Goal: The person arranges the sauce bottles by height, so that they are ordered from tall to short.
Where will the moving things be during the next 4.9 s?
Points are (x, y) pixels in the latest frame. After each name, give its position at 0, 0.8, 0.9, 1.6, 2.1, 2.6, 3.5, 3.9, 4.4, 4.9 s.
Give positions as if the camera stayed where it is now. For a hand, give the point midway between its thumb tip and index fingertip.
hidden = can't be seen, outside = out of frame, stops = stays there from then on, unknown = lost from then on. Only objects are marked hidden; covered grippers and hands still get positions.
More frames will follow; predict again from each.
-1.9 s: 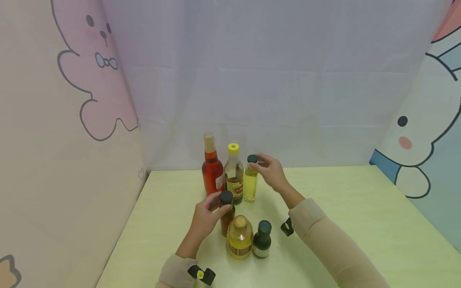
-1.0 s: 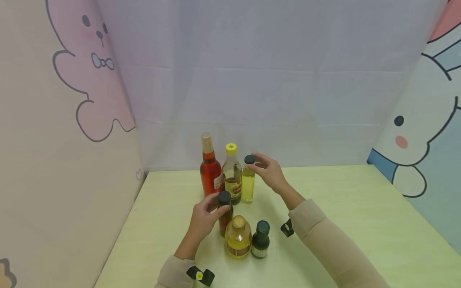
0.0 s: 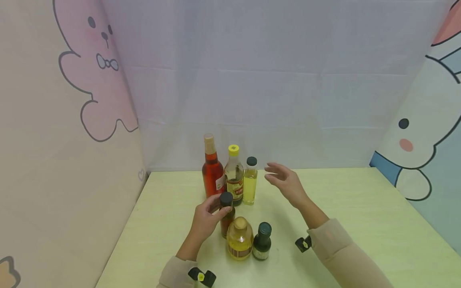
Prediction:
right hand: (265, 170) (267, 179) (268, 180) (268, 196) (269, 204) (268, 212) (266, 224) (265, 228) (262, 229) (262, 231)

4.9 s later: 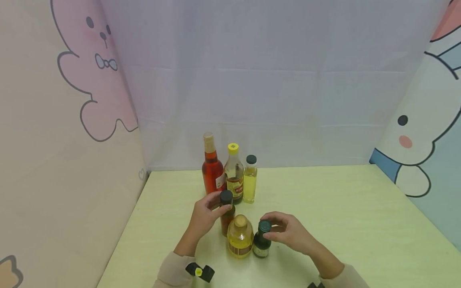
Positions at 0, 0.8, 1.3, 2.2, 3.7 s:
small oil bottle with red label and black cap: (228, 217) (230, 211) (235, 204) (243, 197) (257, 190)
left hand: (227, 201) (231, 193) (236, 187) (245, 178) (260, 170)

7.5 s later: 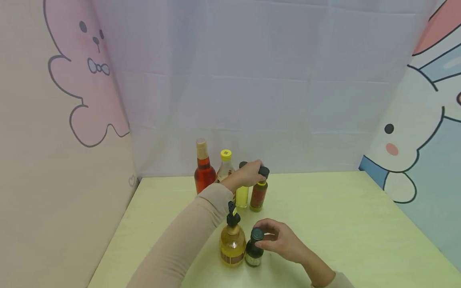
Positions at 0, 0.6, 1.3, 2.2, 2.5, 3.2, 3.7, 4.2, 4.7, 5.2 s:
left hand: (264, 174) (265, 174) (265, 170) (260, 174) (255, 176) (245, 192) (234, 210) (234, 229) stops

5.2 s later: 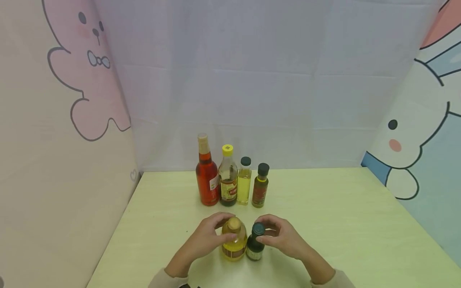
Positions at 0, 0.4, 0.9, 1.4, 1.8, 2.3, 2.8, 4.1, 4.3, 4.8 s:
round yellow oil bottle with gold cap: (234, 240) (234, 240) (234, 239) (234, 240) (232, 237) (231, 230) (231, 223) (243, 206) (247, 205) (252, 202)
left hand: (236, 226) (236, 227) (236, 228) (236, 227) (234, 224) (232, 217) (231, 210) (245, 194) (248, 193) (255, 191)

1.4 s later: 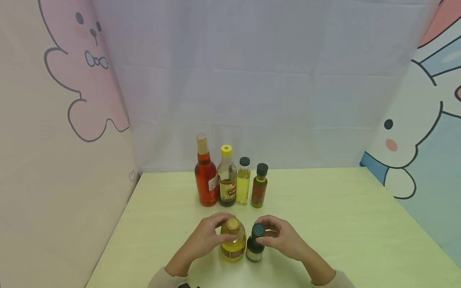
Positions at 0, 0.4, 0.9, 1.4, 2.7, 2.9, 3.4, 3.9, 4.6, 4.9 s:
round yellow oil bottle with gold cap: (233, 240) (231, 237) (230, 231) (230, 224) (243, 206) (246, 205) (252, 202) (262, 201) (270, 199) (272, 199)
left hand: (236, 227) (233, 224) (231, 217) (230, 210) (244, 194) (247, 193) (254, 191) (265, 191) (274, 190) (277, 190)

